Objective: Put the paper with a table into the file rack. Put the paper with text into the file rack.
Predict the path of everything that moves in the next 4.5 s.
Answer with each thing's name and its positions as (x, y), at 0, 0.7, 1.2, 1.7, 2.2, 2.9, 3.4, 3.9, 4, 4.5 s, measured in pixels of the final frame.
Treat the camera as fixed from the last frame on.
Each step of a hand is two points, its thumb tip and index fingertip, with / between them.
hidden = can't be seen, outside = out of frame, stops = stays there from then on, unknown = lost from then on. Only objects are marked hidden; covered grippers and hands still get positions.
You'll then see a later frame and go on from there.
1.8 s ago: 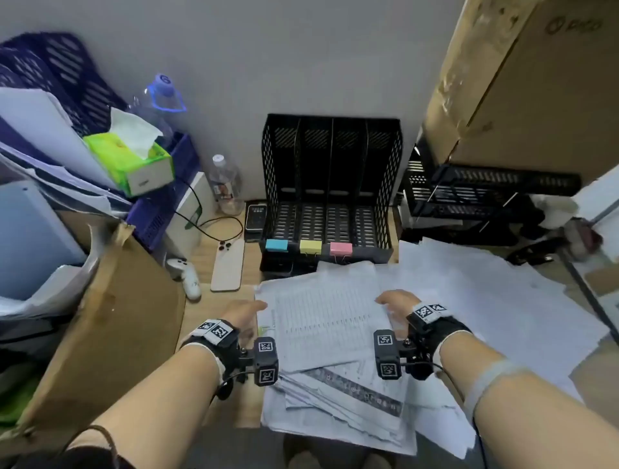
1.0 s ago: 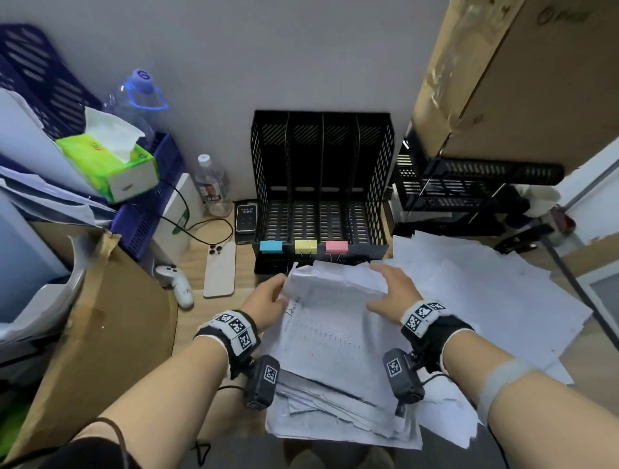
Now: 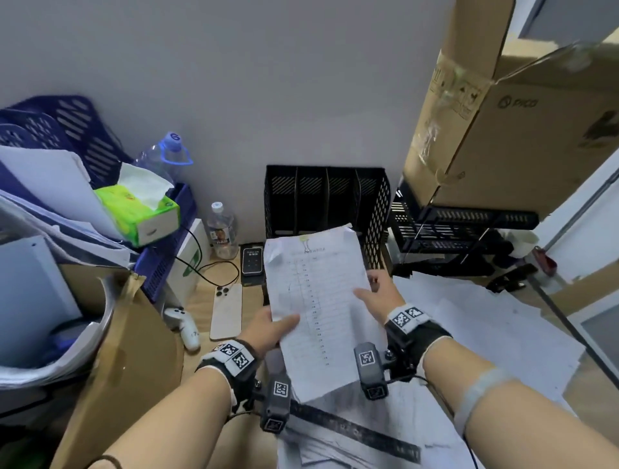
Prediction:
table-printed paper with yellow clip: (321, 309) (320, 190) (316, 183) (342, 193) (331, 194) (319, 244) stops
black-striped text paper with pink clip: (358, 421) (358, 421) (358, 421) (358, 421) (358, 421) (358, 421) (331, 382) (329, 380) (328, 380) (343, 375)
left hand: (298, 318)/(302, 314) (306, 249)/(303, 214) (323, 258)/(292, 228) (330, 270)/(314, 231) (321, 252)/(314, 232) (307, 278)/(310, 269) (291, 376)/(288, 367) (300, 384)/(287, 373) (302, 382)/(287, 377) (314, 328)/(312, 327)
right hand: (353, 290)/(360, 279) (339, 192)/(319, 164) (340, 182)/(311, 158) (370, 178)/(349, 159) (351, 204)/(332, 178) (336, 242)/(334, 231) (351, 375)/(354, 356) (346, 380)/(350, 354) (346, 380)/(351, 354) (372, 350)/(370, 346)

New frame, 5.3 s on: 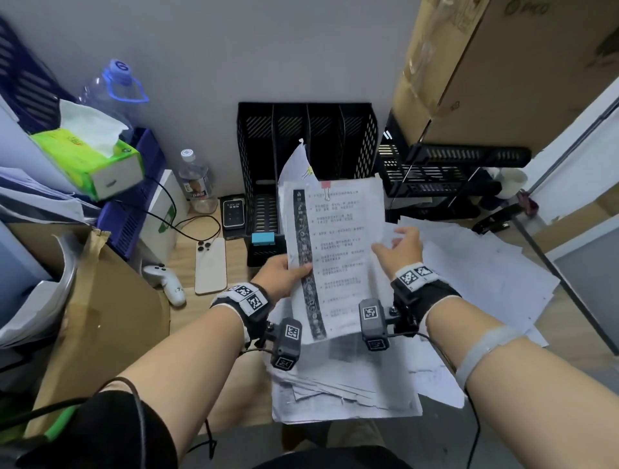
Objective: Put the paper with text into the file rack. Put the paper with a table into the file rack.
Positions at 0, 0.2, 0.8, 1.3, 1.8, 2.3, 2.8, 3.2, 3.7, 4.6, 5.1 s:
table-printed paper with yellow clip: (296, 170) (296, 170) (302, 174) (292, 162) (292, 161) (294, 189) stops
black-striped text paper with pink clip: (334, 256) (347, 195) (374, 163) (348, 133) (329, 173) (332, 184) stops
table-printed paper with blue clip: (343, 363) (343, 363) (343, 363) (343, 363) (343, 363) (343, 363) (313, 326) (319, 323) (319, 308) (238, 162) (266, 140)
left hand: (311, 266)/(316, 265) (328, 228)/(332, 235) (333, 227)/(332, 197) (298, 207)/(288, 178) (297, 199)/(291, 166) (270, 289)/(279, 285) (280, 325)/(276, 320) (280, 278)/(280, 275) (285, 298)/(283, 296) (214, 191)/(219, 179) (259, 201)/(254, 177)
right hand: (375, 243)/(394, 231) (323, 224)/(348, 205) (375, 160)/(369, 153) (348, 146)/(346, 140) (335, 200)/(340, 206) (329, 295)/(328, 298) (326, 315)/(331, 291) (349, 291)/(347, 290) (356, 288)/(352, 283) (231, 80)/(237, 105) (288, 131)/(270, 105)

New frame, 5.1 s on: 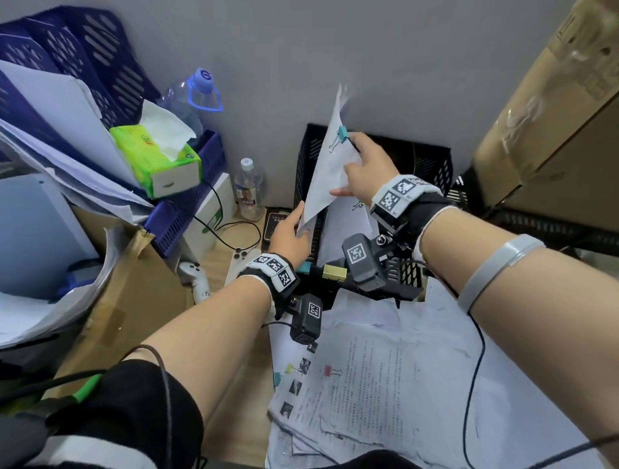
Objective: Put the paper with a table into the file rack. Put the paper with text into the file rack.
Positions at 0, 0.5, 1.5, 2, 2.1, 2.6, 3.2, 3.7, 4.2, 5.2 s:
black-striped text paper with pink clip: (386, 227) (386, 227) (386, 227) (386, 227) (386, 227) (386, 227) (386, 227) (379, 193) (379, 193) (383, 225)
table-printed paper with blue clip: (327, 166) (315, 212) stops
wrinkled text paper with pink clip: (382, 392) (382, 392) (372, 377) (356, 384) (354, 387) (360, 344) (470, 254) (444, 240) (411, 189) (389, 223)
left hand: (304, 228)/(305, 202) (297, 241)/(295, 243) (339, 360)/(350, 361) (321, 330)/(322, 319) (319, 331)/(318, 322) (329, 346)/(332, 340) (442, 289)/(443, 256) (381, 244)/(380, 217) (360, 218)/(362, 197) (337, 309)/(337, 309)
right hand: (353, 169)/(339, 137) (331, 212)/(317, 205) (377, 364)/(381, 332) (393, 352)/(394, 349) (393, 357)/(396, 360) (412, 336)/(409, 333) (455, 267)/(453, 271) (451, 237)/(451, 235) (406, 208)/(409, 211) (369, 329)/(364, 333)

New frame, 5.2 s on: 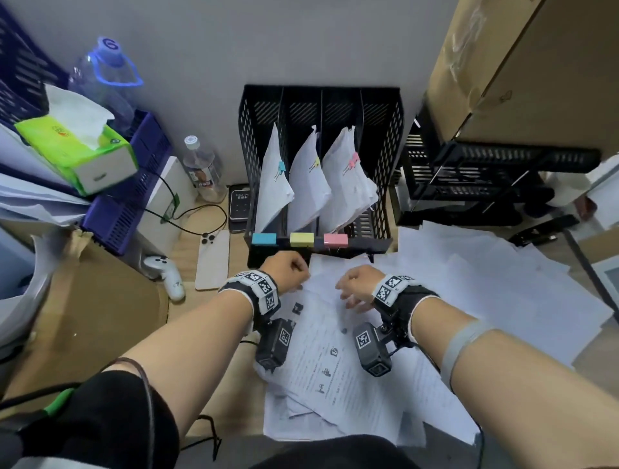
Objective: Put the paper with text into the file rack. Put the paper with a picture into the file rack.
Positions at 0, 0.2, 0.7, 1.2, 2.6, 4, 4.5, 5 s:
table-printed paper with yellow clip: (309, 181) (309, 181) (309, 181) (309, 181) (309, 181) (284, 137) (304, 177) (304, 177)
picture-printed paper with yellow clip: (334, 363) (320, 356) (317, 362) (323, 344) (400, 127) (302, 160) (313, 181) (313, 181)
left hand: (309, 273)/(308, 273) (280, 325)/(272, 315) (287, 307)/(288, 308) (287, 309)/(288, 305) (315, 206)/(336, 171) (284, 185)/(284, 164) (316, 240)/(312, 243) (341, 330)/(333, 312)
right hand: (342, 286)/(338, 291) (340, 328)/(340, 310) (345, 321)/(348, 311) (367, 316)/(360, 310) (402, 145)/(392, 117) (315, 180)/(310, 195) (333, 256)/(328, 262) (375, 359)/(372, 338)

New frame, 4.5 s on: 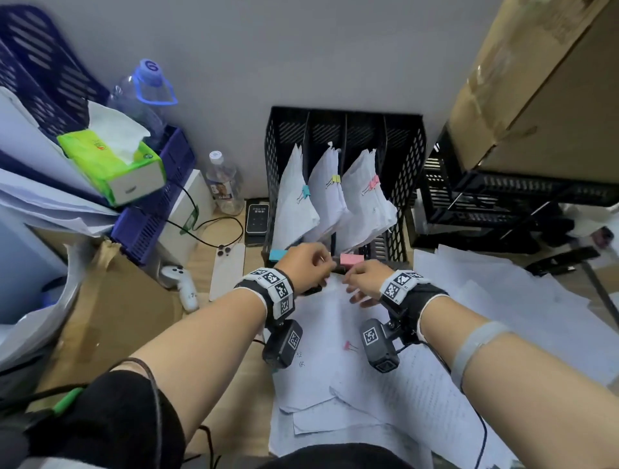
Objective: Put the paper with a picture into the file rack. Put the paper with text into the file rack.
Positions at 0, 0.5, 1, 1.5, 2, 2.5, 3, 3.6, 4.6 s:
wrinkled text paper with pink clip: (368, 203) (368, 203) (368, 203) (368, 203) (368, 203) (368, 203) (368, 203) (342, 170) (358, 195)
text paper with pink clip: (406, 392) (419, 373) (378, 350) (346, 361) (330, 361) (346, 340) (439, 251) (411, 191) (376, 196)
left hand: (332, 261)/(329, 264) (353, 352)/(345, 333) (338, 334)/(343, 330) (310, 300)/(317, 301) (297, 317)/(297, 306) (326, 315)/(326, 313) (415, 266)/(423, 249) (346, 209)/(340, 194) (357, 232)/(348, 224)
right hand: (349, 277)/(343, 283) (387, 385)/(383, 362) (400, 339)/(408, 302) (372, 324)/(391, 289) (369, 336)/(367, 334) (391, 313)/(410, 305) (433, 250)/(436, 252) (420, 182)/(412, 175) (353, 264)/(350, 278)

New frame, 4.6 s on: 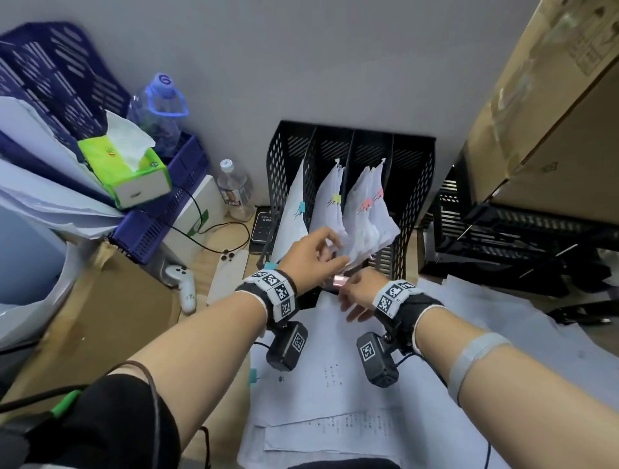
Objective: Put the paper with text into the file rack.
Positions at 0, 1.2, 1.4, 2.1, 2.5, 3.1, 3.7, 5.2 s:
table-printed paper with blue clip: (292, 213) (292, 213) (292, 213) (292, 213) (292, 213) (292, 213) (277, 192) (281, 216)
title-page paper with blue clip: (324, 372) (306, 349) (318, 382) (313, 375) (306, 286) (355, 195) (320, 186) (297, 220)
left hand: (349, 257)/(341, 248) (277, 303)/(272, 303) (283, 330)/(280, 315) (274, 369)/(278, 360) (264, 298)/(277, 289) (310, 234)/(319, 211) (264, 238)/(260, 214) (266, 355)/(265, 355)
right hand: (345, 289)/(341, 303) (340, 335)/(329, 322) (360, 367)/(350, 355) (359, 387)/(352, 359) (327, 310)/(364, 295) (345, 202)/(345, 176) (311, 184)/(308, 167) (314, 366)/(318, 359)

